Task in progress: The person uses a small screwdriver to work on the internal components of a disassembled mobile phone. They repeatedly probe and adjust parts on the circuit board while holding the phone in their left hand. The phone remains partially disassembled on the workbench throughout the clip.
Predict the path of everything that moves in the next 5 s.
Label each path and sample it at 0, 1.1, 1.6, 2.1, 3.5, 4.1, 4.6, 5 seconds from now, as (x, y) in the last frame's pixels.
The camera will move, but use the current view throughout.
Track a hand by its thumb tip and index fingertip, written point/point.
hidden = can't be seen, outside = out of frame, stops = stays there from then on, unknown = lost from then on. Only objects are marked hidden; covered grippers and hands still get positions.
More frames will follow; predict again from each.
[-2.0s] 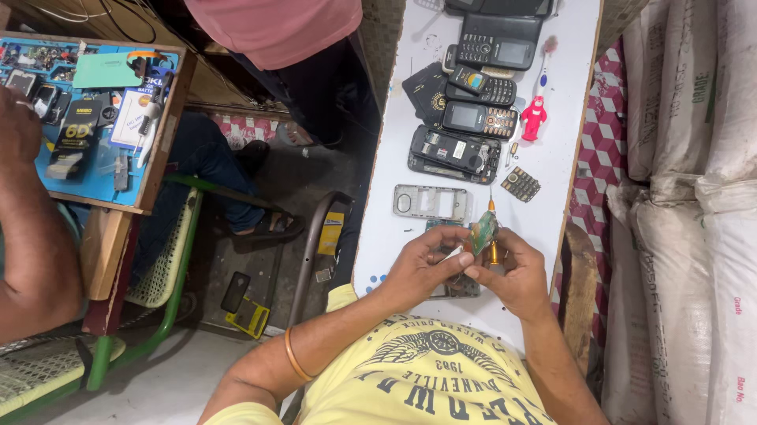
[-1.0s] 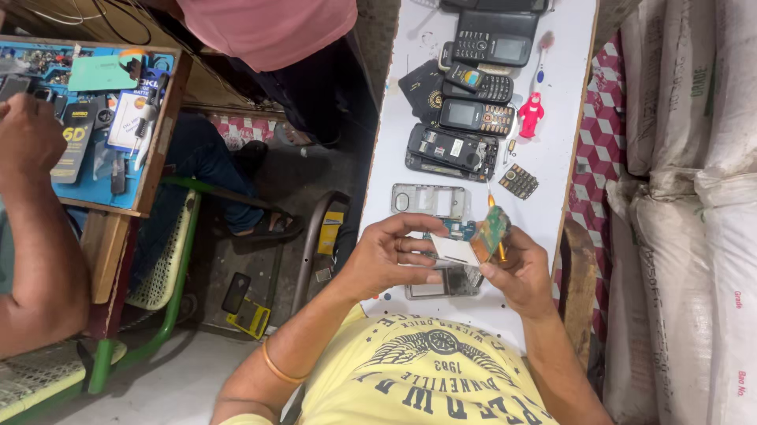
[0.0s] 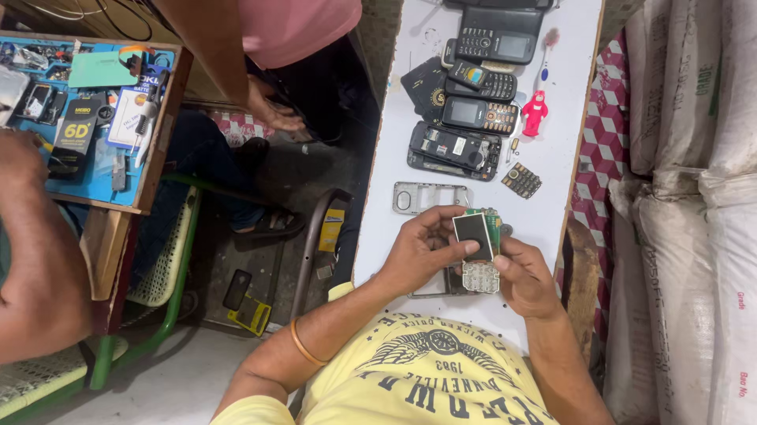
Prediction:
phone circuit board with screen and keypad: (478, 247) (471, 243) (470, 234) (470, 234) (474, 239) (472, 237) stops
left hand: (473, 248)/(471, 213) (470, 256)/(471, 238) (462, 246)/(468, 227) (456, 238)/(468, 222) (461, 248)/(471, 227) (460, 246)/(470, 227) (455, 243)/(466, 226) (455, 240)/(466, 225)
right hand: (501, 260)/(475, 243) (489, 249)/(482, 242) stops

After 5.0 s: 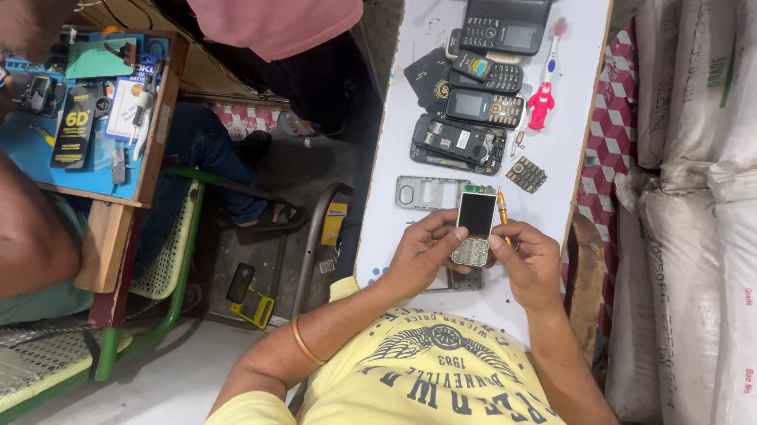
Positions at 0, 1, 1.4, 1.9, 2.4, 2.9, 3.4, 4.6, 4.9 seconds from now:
small orange screwdriver: (503, 213) (505, 211) (503, 212) (504, 212) (504, 212) (505, 226) (506, 231) stops
left hand: (460, 232)/(471, 217) (463, 235)/(473, 218) (465, 237)/(471, 220) (467, 238)/(472, 220) stops

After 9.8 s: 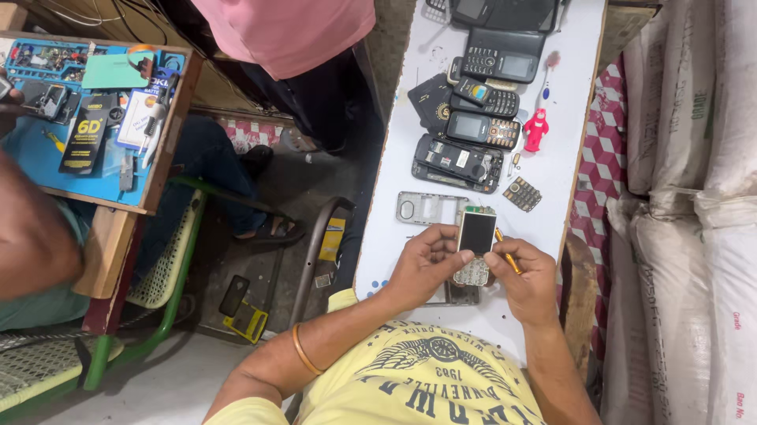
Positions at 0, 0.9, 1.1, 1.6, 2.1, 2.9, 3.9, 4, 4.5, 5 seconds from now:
phone circuit board with screen and keypad: (475, 244) (477, 249) (477, 250) (479, 260) (474, 264) (470, 260) (468, 267) (468, 267) (473, 249) (483, 252)
small orange screwdriver: (506, 250) (508, 253) (508, 251) (502, 235) (500, 241) (506, 233) (514, 230) (515, 230) (523, 225) (510, 227)
left hand: (468, 257)/(468, 239) (464, 259)/(470, 241) (466, 257)/(470, 240) (464, 257)/(471, 250) (466, 260)/(469, 240) (465, 253)/(473, 231) (460, 241)/(489, 256) (461, 243)/(489, 258) (475, 266)/(473, 233) (469, 261)/(473, 226)
right hand: (492, 257)/(490, 253) (497, 254)/(491, 252) (497, 255)/(492, 252) (500, 252)/(495, 251) (495, 256)/(491, 254) (501, 266)/(497, 248) stops

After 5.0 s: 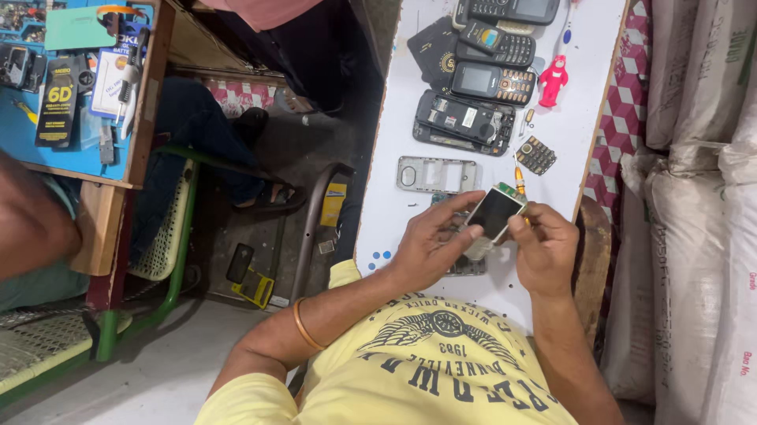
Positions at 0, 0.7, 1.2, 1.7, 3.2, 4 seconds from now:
left hand: (477, 232)/(482, 194) (474, 232)/(485, 207) (471, 228)/(479, 208) (471, 223)/(478, 209) (470, 223)/(478, 216) (472, 225)/(477, 220)

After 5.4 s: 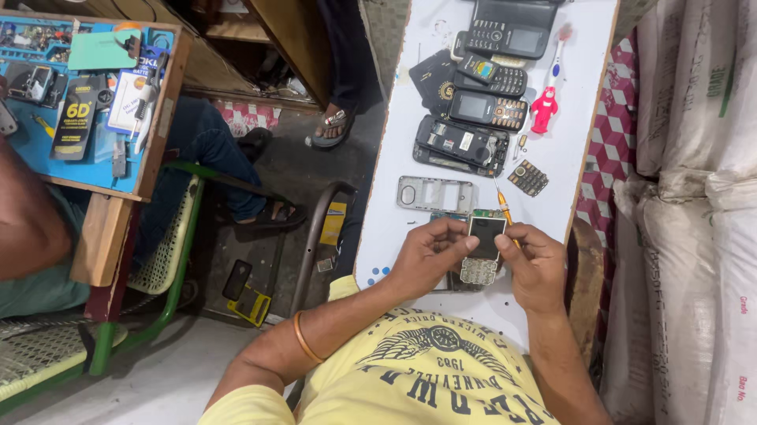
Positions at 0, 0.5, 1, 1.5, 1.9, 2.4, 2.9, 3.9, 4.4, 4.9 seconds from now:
phone circuit board with screen and keypad: (484, 247) (485, 247) (485, 243) (487, 241) (491, 241) (487, 238) (486, 236) (507, 232) (503, 234) (500, 236)
left hand: (470, 244)/(474, 237) (470, 245)/(473, 243) (470, 241)/(475, 235) (472, 243)/(479, 235) (477, 251)/(485, 240) (472, 246)/(483, 233) (472, 245)/(483, 232) outside unknown
right hand: (501, 241)/(498, 239) (501, 241)/(498, 237) (501, 243)/(496, 237) (503, 241)/(499, 237) (506, 242)/(503, 238) (503, 244)/(498, 239) (503, 242)/(496, 238) (521, 238)/(517, 238) (519, 240)/(515, 241) (517, 240)/(513, 243)

